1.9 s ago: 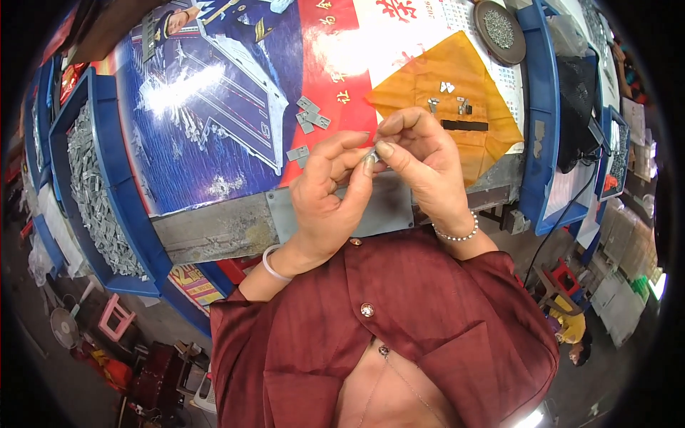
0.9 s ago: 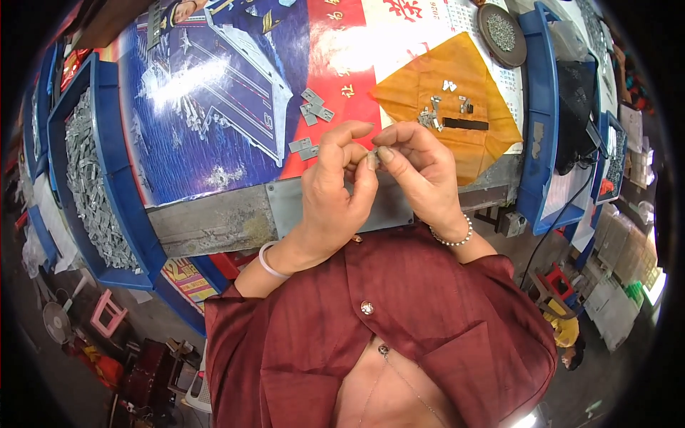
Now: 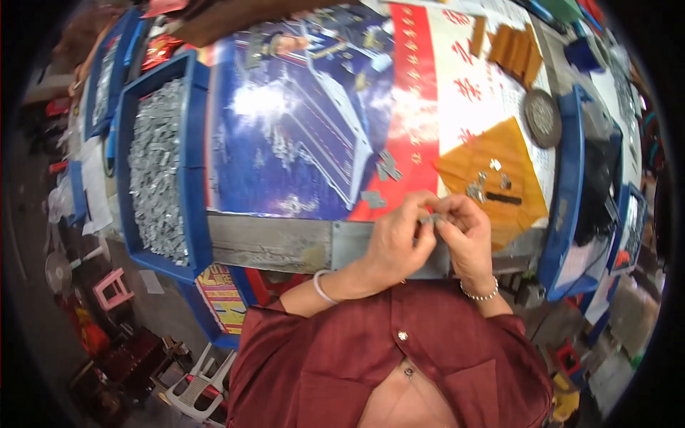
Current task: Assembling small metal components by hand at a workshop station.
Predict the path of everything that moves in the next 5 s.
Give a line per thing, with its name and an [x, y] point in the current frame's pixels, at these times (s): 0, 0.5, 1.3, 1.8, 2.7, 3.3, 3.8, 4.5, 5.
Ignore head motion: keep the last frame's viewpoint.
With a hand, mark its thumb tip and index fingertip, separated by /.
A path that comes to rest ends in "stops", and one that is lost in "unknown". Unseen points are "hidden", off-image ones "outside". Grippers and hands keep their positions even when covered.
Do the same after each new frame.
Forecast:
small gray rectangular plate: [429, 219] [432, 217] [429, 220] [422, 217] [313, 89] [261, 66] [255, 70] stops
left hand: [428, 222]/[428, 198] [429, 220]/[429, 194] [419, 225]/[422, 194] [413, 220]/[416, 188] [303, 196]/[280, 170] [327, 228]/[304, 208] [321, 223]/[310, 208] [310, 226]/[306, 213] [361, 215]/[367, 204]
right hand: [439, 221]/[438, 206] [440, 221]/[439, 204] [435, 219]/[433, 206] [452, 215]/[448, 201] [315, 94]/[318, 81] [266, 71]/[266, 54] [439, 13]/[437, 4] [428, 22]/[427, 12] outside

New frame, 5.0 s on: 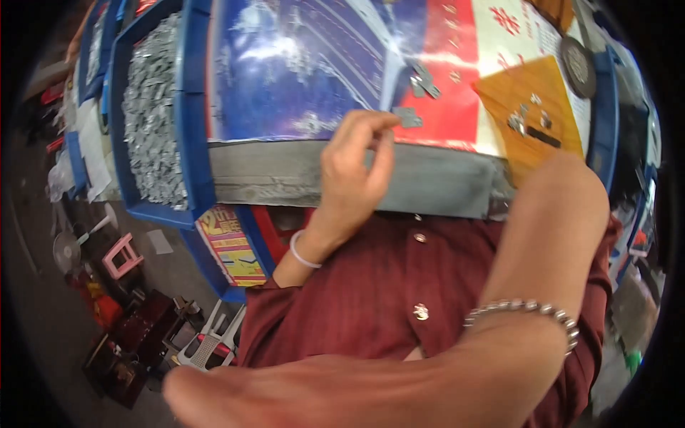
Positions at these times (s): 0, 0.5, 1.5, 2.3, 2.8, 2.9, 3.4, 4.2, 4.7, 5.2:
small gray rectangular plate: [404, 112] [400, 123] [446, 149] [436, 158] [455, 166] [465, 164] [459, 166] [460, 150] [458, 142] [460, 152]
tiny silver metal clip: hidden hidden hidden [525, 98] [486, 141] [477, 149] [467, 150] [465, 150] hidden hidden
left hand: [386, 135]/[393, 122] [392, 127]/[388, 114] [436, 152]/[437, 139] [427, 156]/[429, 147] [448, 160]/[450, 149] [459, 158]/[460, 145] [455, 154]/[452, 153] [442, 147]/[439, 114] [444, 151]/[450, 124] [446, 161]/[449, 138]
right hand: outside [416, 307]/[392, 277] [455, 151]/[447, 143] [530, 103]/[533, 100] [496, 146]/[490, 139] [487, 150]/[480, 139] [476, 152]/[473, 134] [472, 154]/[479, 154] [464, 150]/[468, 150] [468, 151]/[468, 135]

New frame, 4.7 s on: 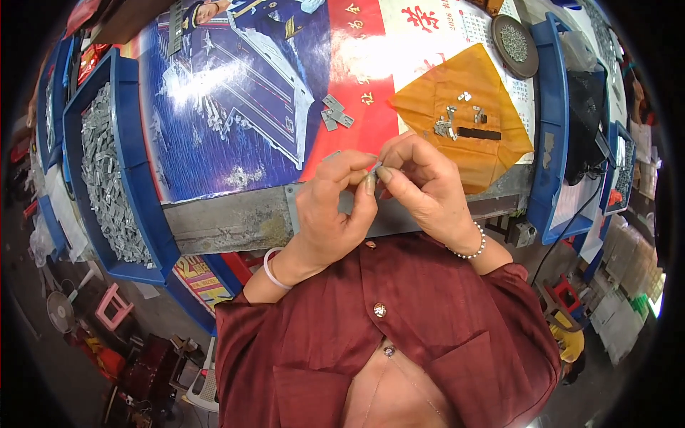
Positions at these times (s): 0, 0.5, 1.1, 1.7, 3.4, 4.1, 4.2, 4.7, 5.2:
small gray rectangular plate: [376, 169] [377, 181] [377, 178] [380, 177] [366, 200] [362, 197] [359, 197] [357, 205] [357, 195]
left hand: [365, 180]/[362, 156] [369, 190]/[362, 171] [362, 182]/[355, 159] [367, 183]/[364, 157] [355, 197]/[354, 162] [351, 194]/[345, 158] [348, 195]/[342, 159] [349, 203]/[347, 165] [344, 192]/[339, 157]
right hand: [386, 174]/[391, 172] [387, 177]/[387, 159] [391, 174]/[385, 158] [389, 176]/[382, 160] [384, 198]/[375, 193] [377, 206]/[370, 187] [375, 205]/[369, 189] [378, 207]/[373, 200] [376, 197]/[371, 187]

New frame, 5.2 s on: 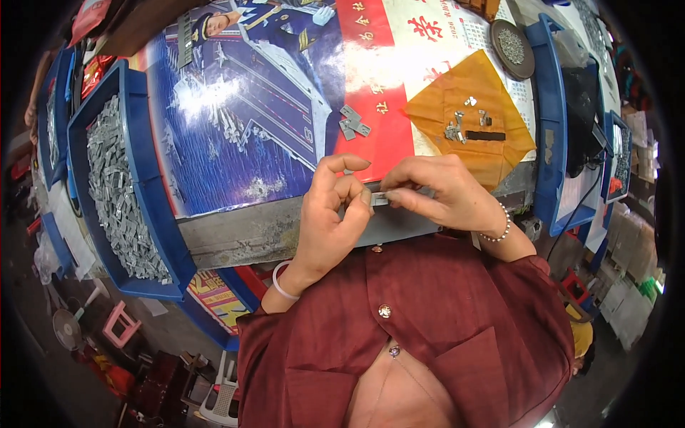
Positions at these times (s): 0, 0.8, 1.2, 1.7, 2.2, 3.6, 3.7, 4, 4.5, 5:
small gray rectangular plate: [379, 199] [266, 82] [198, 73] [192, 64] [186, 69] stops
small gray rectangular plate: [354, 166] [354, 166] [354, 166] [354, 166] [354, 166] [372, 188] [377, 188] [394, 206] [384, 192] [385, 191]
tiny silver metal clip: hidden hidden hidden hidden hidden [488, 105] [488, 105] [488, 105] [469, 100] [469, 100]
left hand: [366, 197]/[359, 163] [281, 187]/[256, 165] [290, 214]/[264, 203] [290, 209]/[263, 199] [275, 208]/[259, 198] [371, 205]/[366, 182] [374, 210]/[367, 182] [397, 211]/[398, 182] [383, 193]/[385, 179] [386, 193]/[389, 180]
right hand: [397, 200]/[392, 190] [286, 86]/[281, 69] [210, 73]/[211, 61] [199, 65]/[199, 51] outside [399, 219]/[394, 204] [399, 224]/[393, 210] [418, 212]/[416, 202] [470, 105]/[474, 101] [467, 105]/[474, 104]

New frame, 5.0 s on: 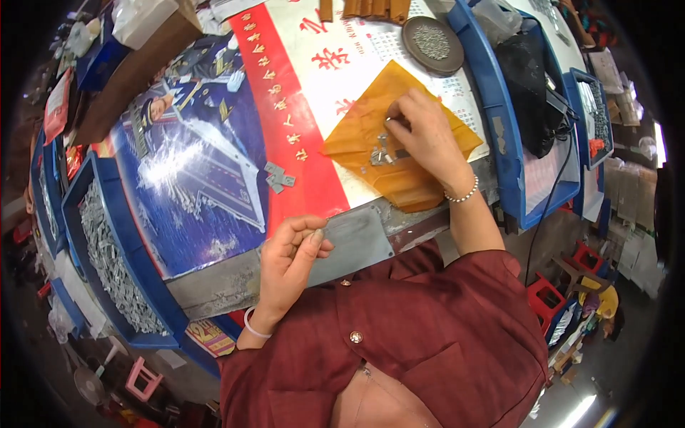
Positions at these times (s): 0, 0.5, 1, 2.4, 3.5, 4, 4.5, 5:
small gray rectangular plate: [322, 232] [336, 228] [342, 244] [322, 247] [325, 250] [318, 243] [319, 243] [310, 239]
tiny silver metal clip: [387, 120] [388, 136] [340, 242] [329, 237] [315, 248] [315, 250] hidden hidden
left hand: [318, 236]/[321, 223] [331, 230]/[334, 219] [335, 242]/[334, 228] [312, 241]/[313, 237] [314, 247]/[317, 244] [302, 245]/[297, 222] [304, 247]/[296, 221] [306, 248]/[293, 234]
right hand: [393, 123]/[399, 120] [393, 137]/[397, 132] [353, 240]/[344, 227] [332, 242]/[333, 231] [328, 238]/[331, 236] [330, 239]/[334, 237] [331, 242]/[334, 238] [323, 240]/[328, 235]

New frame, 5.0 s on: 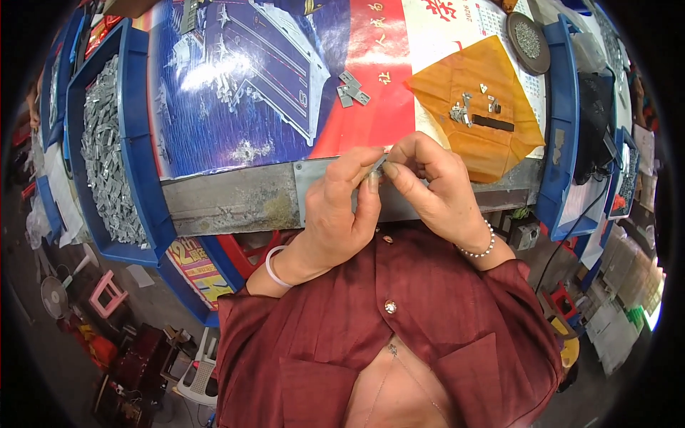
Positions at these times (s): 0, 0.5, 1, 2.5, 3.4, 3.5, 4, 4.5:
small gray rectangular plate: [378, 166] [380, 170] [383, 171] [352, 171] [192, 40] [189, 38] [180, 41] [180, 41]
left hand: [369, 175]/[370, 151] [372, 177]/[373, 150] [372, 178]/[371, 147] [349, 176]/[345, 136] [295, 188]/[272, 175] [295, 189]/[272, 175] [293, 185]/[273, 170] [290, 178]/[283, 166]
right hand: [391, 173]/[398, 169] [391, 167]/[385, 161] [400, 174]/[380, 158] [370, 181]/[360, 161] [205, 39]/[205, 26] [203, 37]/[203, 24] [204, 39]/[204, 27] [337, 105]/[337, 95]

